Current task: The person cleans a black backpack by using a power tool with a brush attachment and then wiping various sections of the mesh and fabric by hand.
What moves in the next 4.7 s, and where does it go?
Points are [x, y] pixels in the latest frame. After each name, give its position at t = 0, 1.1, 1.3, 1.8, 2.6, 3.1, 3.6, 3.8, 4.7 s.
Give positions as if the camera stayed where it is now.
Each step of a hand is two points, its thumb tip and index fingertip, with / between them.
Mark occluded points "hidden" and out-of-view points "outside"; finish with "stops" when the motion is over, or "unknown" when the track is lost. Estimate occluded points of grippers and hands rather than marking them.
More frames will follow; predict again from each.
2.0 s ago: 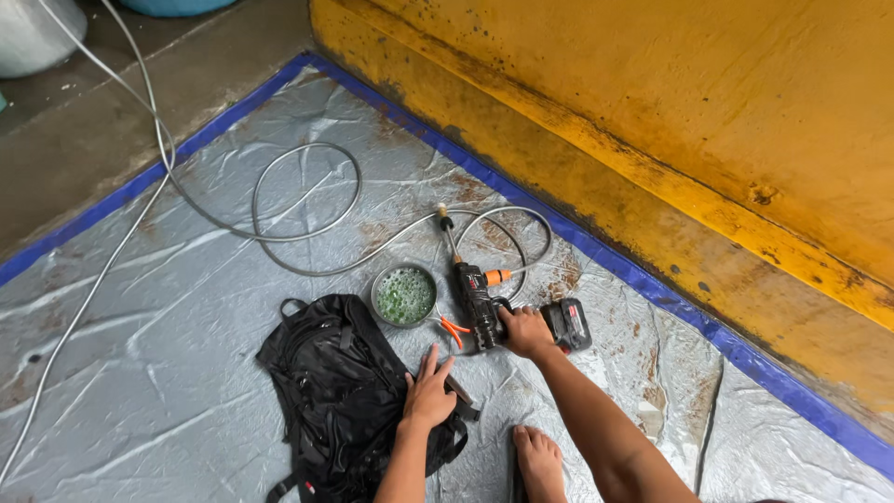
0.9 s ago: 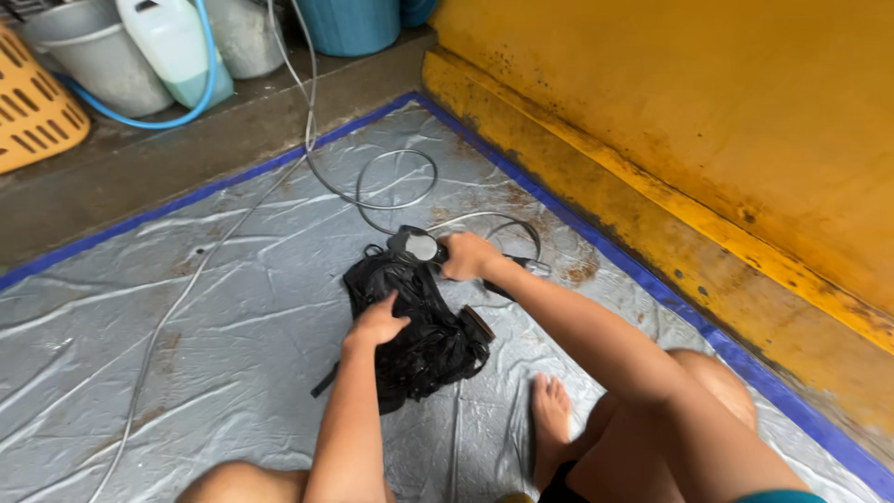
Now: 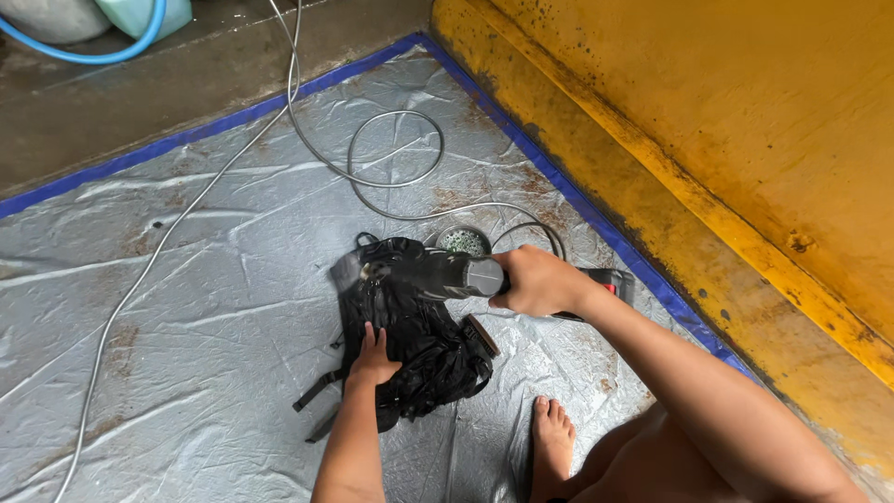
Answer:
cordless pressure washer gun: [482, 278] [499, 278] [497, 274] [488, 282] [471, 311] [476, 315] [493, 291] [501, 285] [513, 303]
left hand: [401, 361]/[382, 332] [401, 364]/[391, 336] [413, 358]/[395, 339] [408, 368]/[392, 348] [402, 372]/[369, 353] [388, 357]/[374, 356] [408, 369]/[401, 348] [397, 358]/[376, 352] [426, 378]/[413, 347]
right hand: [485, 305]/[491, 287] [511, 298]/[510, 286] [509, 295]/[505, 283] [489, 310]/[488, 286] [481, 338]/[477, 313] [492, 344]/[490, 319] [508, 313]/[504, 295] [517, 305]/[509, 290] [533, 323]/[526, 306]

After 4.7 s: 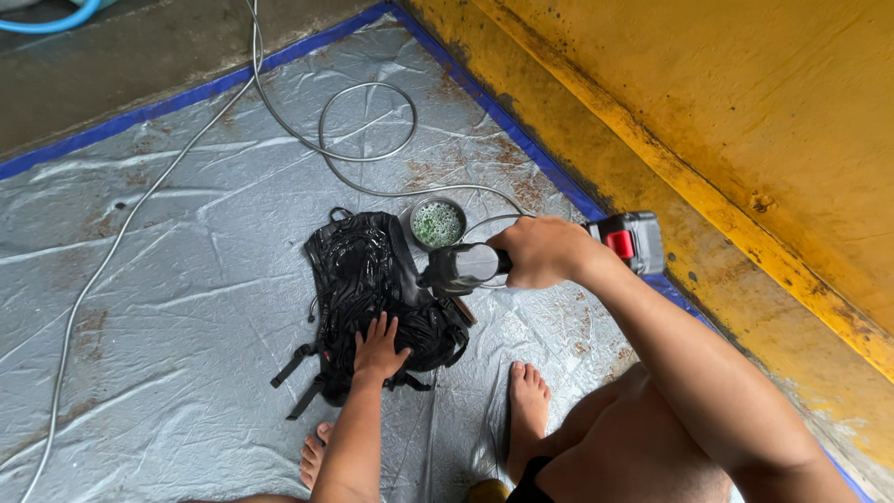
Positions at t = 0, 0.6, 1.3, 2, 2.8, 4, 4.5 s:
cordless pressure washer gun: [486, 263] [471, 267] [449, 287] [435, 315] [464, 289] [472, 259] [474, 259]
left hand: [408, 348]/[395, 318] [390, 340]/[360, 327] [337, 337]/[330, 329] [333, 328]/[335, 330] [379, 361]/[366, 340] [418, 342]/[408, 310] [406, 345]/[386, 309]
right hand: [505, 281]/[500, 266] [484, 294]/[485, 272] [459, 314]/[461, 288] [455, 335]/[451, 312] [488, 308]/[483, 288] [488, 282]/[489, 261] [496, 277]/[490, 262]

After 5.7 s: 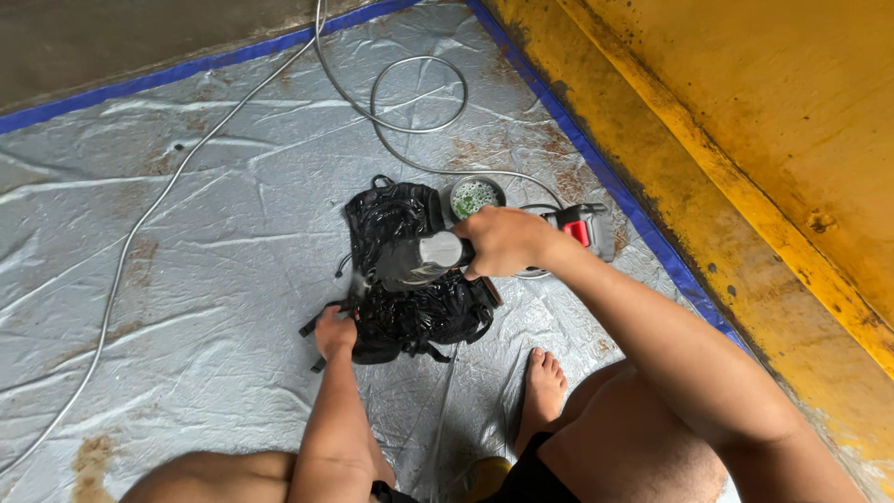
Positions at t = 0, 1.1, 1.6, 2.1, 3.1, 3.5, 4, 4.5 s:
cordless pressure washer gun: [450, 251] [470, 276] [494, 272] [483, 242] [443, 236] [439, 243] [451, 245] [462, 233]
left hand: [355, 311]/[338, 304] [388, 322]/[383, 308] [415, 331]/[417, 309] [417, 333]/[418, 306] [398, 302]/[383, 286] [379, 290]/[370, 275] [367, 277]/[369, 277] [397, 288]/[382, 284]
right hand: [465, 278]/[464, 254] [495, 295]/[491, 275] [521, 290]/[511, 276] [508, 258]/[501, 249] [455, 257]/[455, 238] [450, 269]/[452, 247] [466, 273]/[469, 249] [481, 254]/[475, 240]

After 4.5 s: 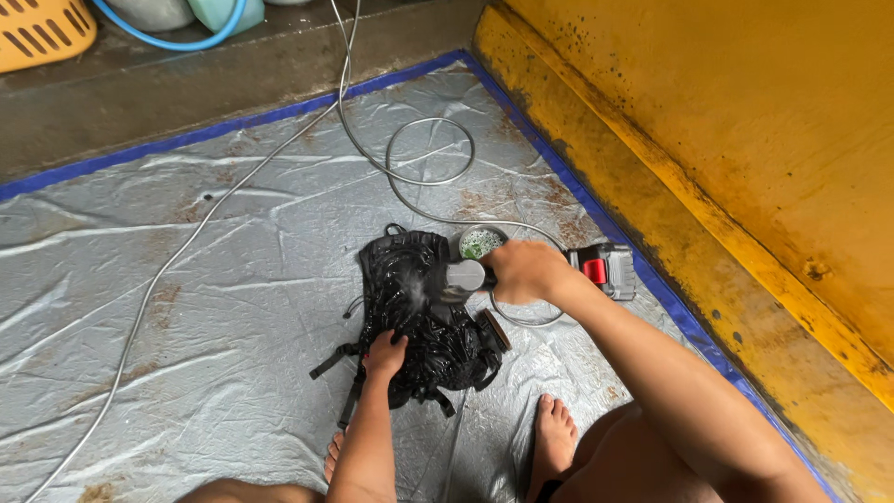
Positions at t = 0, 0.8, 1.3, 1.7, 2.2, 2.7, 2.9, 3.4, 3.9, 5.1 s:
cordless pressure washer gun: [478, 275] [490, 244] [499, 242] [496, 250] [508, 233] [515, 208] [522, 193] [515, 246] [513, 280] [490, 271]
black backpack: [422, 319] [421, 316] [427, 329] [434, 328] [427, 337] [404, 268] [398, 220] [396, 282] [398, 280] [396, 294]
left hand: [410, 330]/[395, 327] [413, 325]/[405, 303] [413, 265]/[402, 246] [425, 270]/[412, 257] [435, 277]/[424, 276] [400, 208]/[399, 211] [397, 193]/[402, 188] [404, 374]/[404, 343] [417, 372]/[405, 344] [418, 368]/[409, 358]
right hand: [496, 294]/[490, 282] [501, 267]/[500, 253] [505, 257]/[503, 240] [505, 261]/[500, 244] [515, 256]/[519, 240] [516, 237]/[525, 222] [519, 223]/[536, 210] [522, 277]/[532, 258] [532, 305]/[530, 284] [504, 298]/[509, 276]

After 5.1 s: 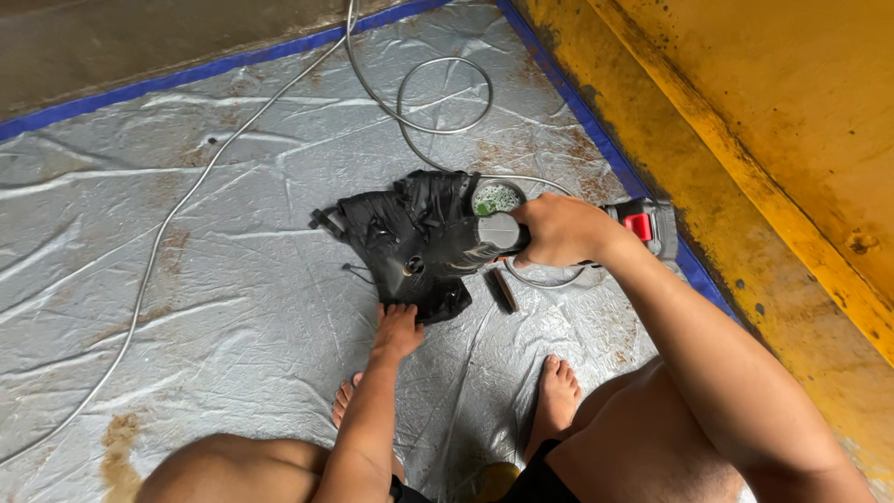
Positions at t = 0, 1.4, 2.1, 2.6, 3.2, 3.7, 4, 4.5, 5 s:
cordless pressure washer gun: [500, 235] [504, 236] [521, 238] [531, 217] [516, 222] [522, 221] [513, 220] [476, 232] [467, 243]
black backpack: [405, 249] [416, 293] [416, 285] [416, 293] [415, 297] [415, 300] [415, 299] [418, 304] [422, 304]
left hand: [424, 324]/[416, 313] [418, 330]/[403, 301] [449, 350]/[450, 314] [463, 343]/[446, 339] [438, 319]/[426, 286] [434, 318]/[430, 295] [413, 317]/[390, 284] [451, 324]/[432, 302] [442, 325]/[428, 305]
right hand: [513, 265]/[520, 242] [510, 261]/[510, 240] [540, 263]/[538, 243] [548, 250]/[551, 231] [530, 248]/[531, 233] [539, 246]/[541, 230] [519, 249]/[525, 230] [479, 260]/[492, 238] [474, 270]/[483, 249]

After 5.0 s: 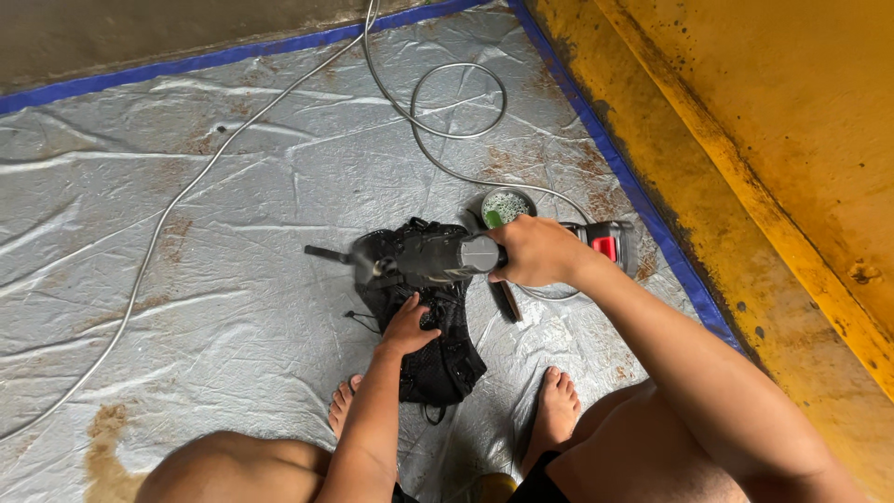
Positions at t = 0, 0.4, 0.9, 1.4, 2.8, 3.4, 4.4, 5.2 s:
cordless pressure washer gun: [479, 254] [476, 245] [501, 240] [529, 223] [564, 238] [556, 250] [522, 238] [519, 249]
black backpack: [422, 312] [423, 311] [417, 311] [418, 307] [407, 311] stops
left hand: [441, 334]/[428, 312] [438, 334]/[422, 308] [430, 332]/[418, 302] [415, 320]/[397, 298] [413, 328]/[404, 300] [417, 330]/[408, 299] [455, 328]/[434, 303] [402, 324]/[387, 302]
right hand: [485, 281]/[495, 260] [477, 275]/[487, 255] [507, 265]/[513, 247] [531, 257]/[542, 239] [569, 268]/[581, 249] [569, 281]/[575, 259] [523, 268]/[534, 247] [522, 275]/[528, 257]

